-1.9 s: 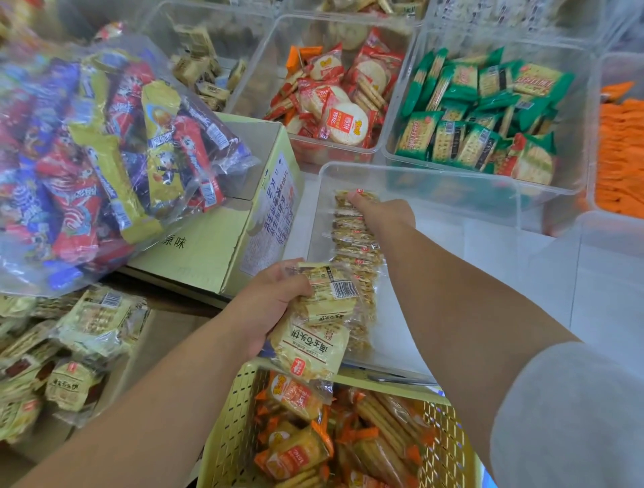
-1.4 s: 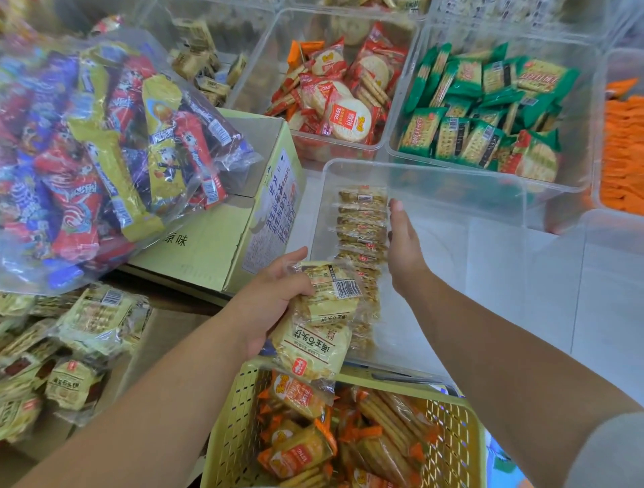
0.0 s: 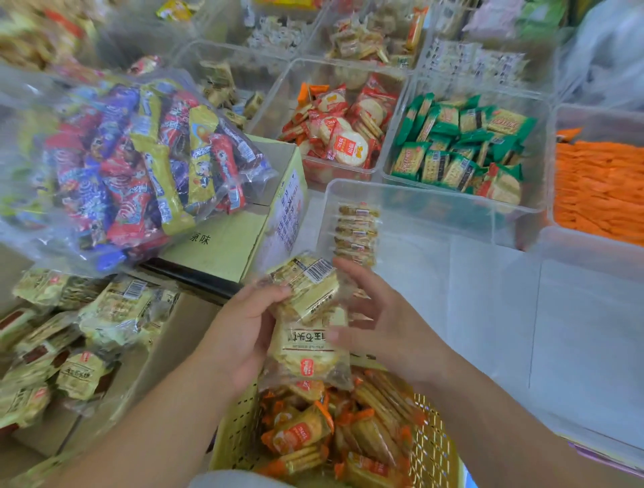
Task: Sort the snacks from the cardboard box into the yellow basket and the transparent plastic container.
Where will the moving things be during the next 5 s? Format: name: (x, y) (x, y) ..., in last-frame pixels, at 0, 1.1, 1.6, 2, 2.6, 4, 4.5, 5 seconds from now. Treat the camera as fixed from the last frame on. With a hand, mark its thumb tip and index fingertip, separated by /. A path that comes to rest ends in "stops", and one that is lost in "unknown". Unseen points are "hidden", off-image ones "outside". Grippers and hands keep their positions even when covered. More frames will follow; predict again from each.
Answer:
pale yellow cracker packet: (305, 285) (379, 363) (421, 319) (390, 339) (391, 344) stops
pale yellow cracker packet: (309, 347) (296, 421) (299, 376) (296, 366) (312, 347) (385, 330) stops
left hand: (297, 298)/(299, 282) (290, 392)/(292, 356) (283, 357)/(285, 325) (278, 344)/(280, 319) (284, 329)/(288, 307) (345, 337)/(303, 292) (344, 339)/(303, 292) (290, 376)/(277, 314)
right hand: (321, 331)/(333, 257) (402, 353)/(400, 371) (419, 314)/(429, 300) (397, 336)/(404, 331) (384, 314)/(385, 309) (391, 330)/(379, 312) (385, 332)/(373, 311) (371, 325)/(374, 307)

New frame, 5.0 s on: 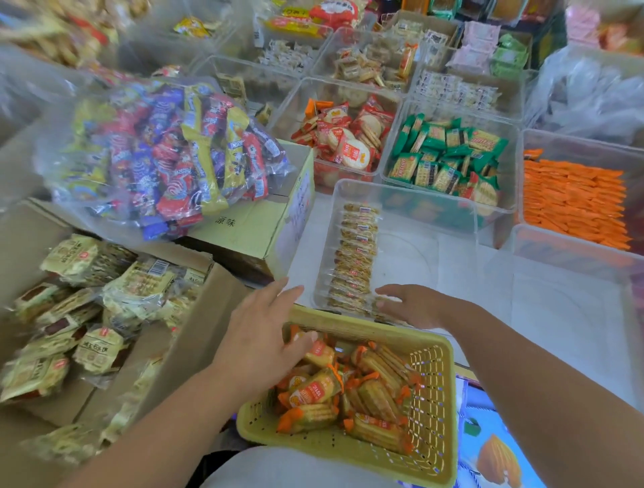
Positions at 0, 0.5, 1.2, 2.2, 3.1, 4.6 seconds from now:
pale yellow cracker packet: hidden hidden (134, 390) (134, 390) (138, 371) (110, 365)
pale yellow cracker packet: hidden hidden (114, 453) (127, 453) (63, 446) outside
left hand: (315, 331)/(301, 281) (101, 392)/(95, 352) (109, 431)/(130, 392) (109, 479)/(151, 417) (57, 466)/(110, 420) outside
right hand: (376, 301)/(377, 290) (144, 362)/(158, 340) (102, 397)/(135, 375) (102, 391)/(135, 377) (104, 393)/(136, 377) (83, 380)/(98, 355)

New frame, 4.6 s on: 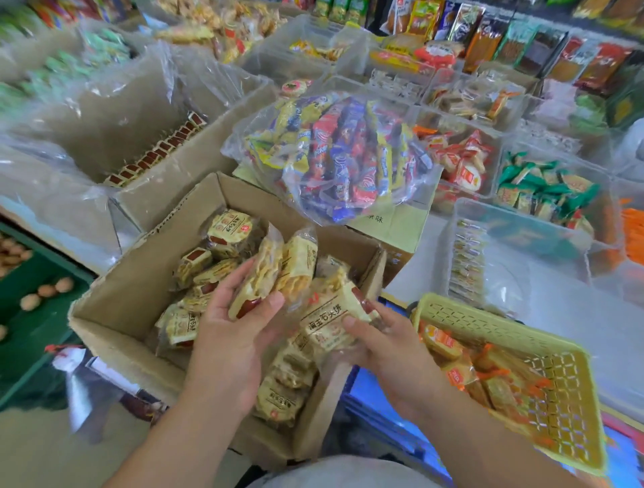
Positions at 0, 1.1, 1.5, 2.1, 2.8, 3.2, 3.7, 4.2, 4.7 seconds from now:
pale yellow cracker packet: (337, 316) (543, 333) (556, 323) (514, 287) (496, 306) (526, 301) (586, 292) stops
pale yellow cracker packet: (258, 275) (627, 311) (626, 303) (558, 290) (583, 296) (608, 305) outside outside outside
pale yellow cracker packet: (297, 264) (548, 304) (551, 304) (502, 298) (517, 304) (539, 330) (555, 344) (502, 342) (537, 352)
left hand: (284, 305)/(263, 264) (545, 327)/(523, 296) (570, 326)/(515, 293) (509, 316)/(475, 291) (522, 325)/(481, 290) (524, 354)/(523, 297) (551, 354)/(510, 277) (486, 341)/(486, 301) (536, 310)/(515, 310)
right hand: (341, 321)/(333, 306) (549, 352)/(569, 303) (558, 331)/(549, 316) (521, 289)/(511, 279) (505, 303)/(491, 292) (571, 297)/(543, 273) (554, 353)/(541, 303) (571, 302)/(549, 302) (560, 311)/(536, 325)

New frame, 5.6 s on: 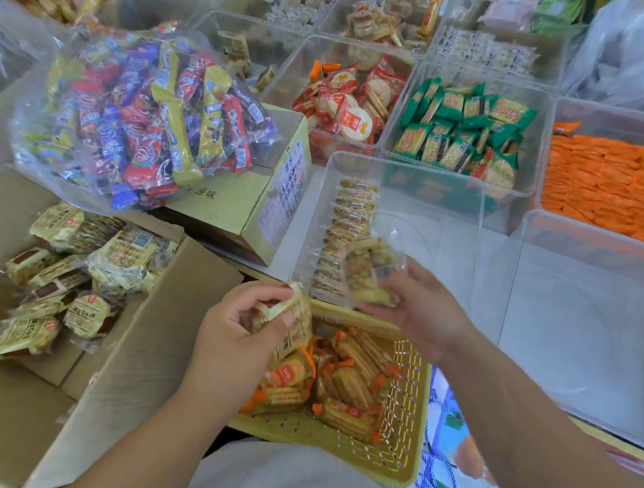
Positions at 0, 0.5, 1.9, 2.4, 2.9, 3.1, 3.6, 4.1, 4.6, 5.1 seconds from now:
pale yellow cracker packet: (370, 272) (390, 256) (369, 271) (377, 271) (377, 271) (377, 271) (377, 271) (377, 271) hidden hidden
pale yellow cracker packet: (285, 322) (274, 317) (265, 325) (265, 322) (323, 283) (355, 254) (380, 257) (376, 261) hidden hidden
left hand: (290, 315)/(296, 295) (273, 307)/(272, 288) (265, 318)/(263, 300) (235, 304)/(253, 286) (317, 271)/(319, 248) (347, 265)/(338, 230) (341, 283)/(294, 237) (342, 289)/(299, 238) (277, 323)/(265, 271) (47, 379)/(37, 346)
right hand: (375, 280)/(366, 261) (396, 260)/(388, 246) (368, 261)/(368, 256) (365, 257)/(372, 251) (304, 314)/(313, 259) (367, 269)/(359, 236) (384, 255)/(373, 244) (381, 263)/(374, 249) (346, 255)/(355, 226) (57, 385)/(72, 345)

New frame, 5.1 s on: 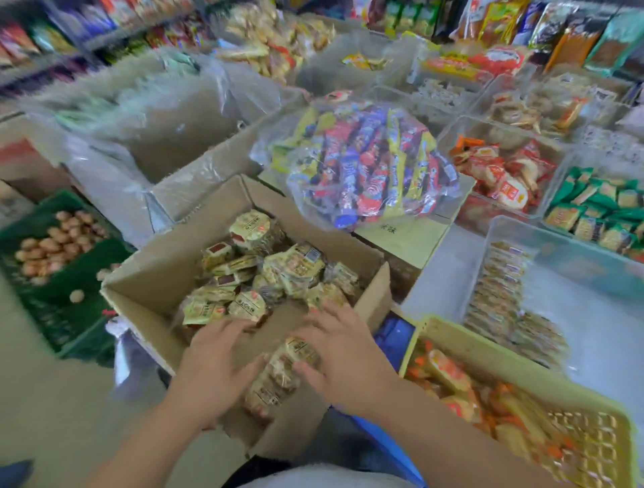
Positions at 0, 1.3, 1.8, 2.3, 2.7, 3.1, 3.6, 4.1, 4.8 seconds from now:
pale yellow cracker packet: hidden (299, 334) (291, 340) (278, 337) (267, 334) (261, 277) (376, 312) (541, 358) (603, 345)
pale yellow cracker packet: (267, 394) (267, 394) (267, 394) (265, 396) (245, 337) (243, 324) (366, 376) (456, 356) (521, 340)
left hand: (268, 355)/(255, 324) (197, 341)/(192, 341) (200, 341)/(193, 339) (201, 341)/(191, 340) (199, 339)/(196, 336) (200, 313)/(210, 290) (351, 360)/(351, 332) (457, 342)/(410, 311) (546, 332)/(468, 280)
right hand: (295, 361)/(293, 331) (277, 386)/(278, 352) (265, 407)/(268, 369) (272, 388)/(266, 371) (250, 344)/(259, 331) (259, 287)/(264, 275) (392, 321)/(365, 302) (567, 340)/(514, 324) (581, 349)/(545, 345)

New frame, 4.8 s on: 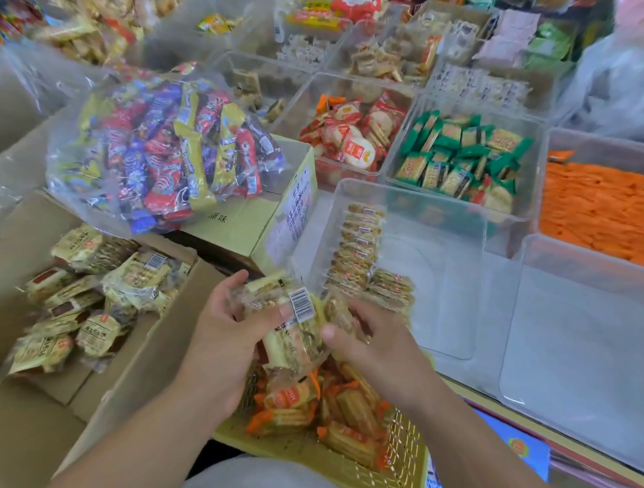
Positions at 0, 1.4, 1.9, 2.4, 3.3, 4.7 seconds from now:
pale yellow cracker packet: (342, 317) (388, 269) stops
pale yellow cracker packet: (289, 324) (271, 306) (279, 333) (313, 307) (336, 303) (389, 256)
pale yellow cracker packet: (264, 297) (282, 331) (268, 364) (275, 355) (299, 339) (273, 330)
left hand: (298, 313)/(255, 267) (252, 291)/(263, 282) (268, 297)/(283, 300) (277, 310)/(276, 306) (304, 307)/(301, 297) (263, 308)/(266, 296)
right hand: (326, 324)/(325, 320) (383, 264)/(390, 249) (305, 359)/(285, 306) (340, 300)/(328, 296) (332, 328)/(319, 299) (387, 266)/(389, 244)

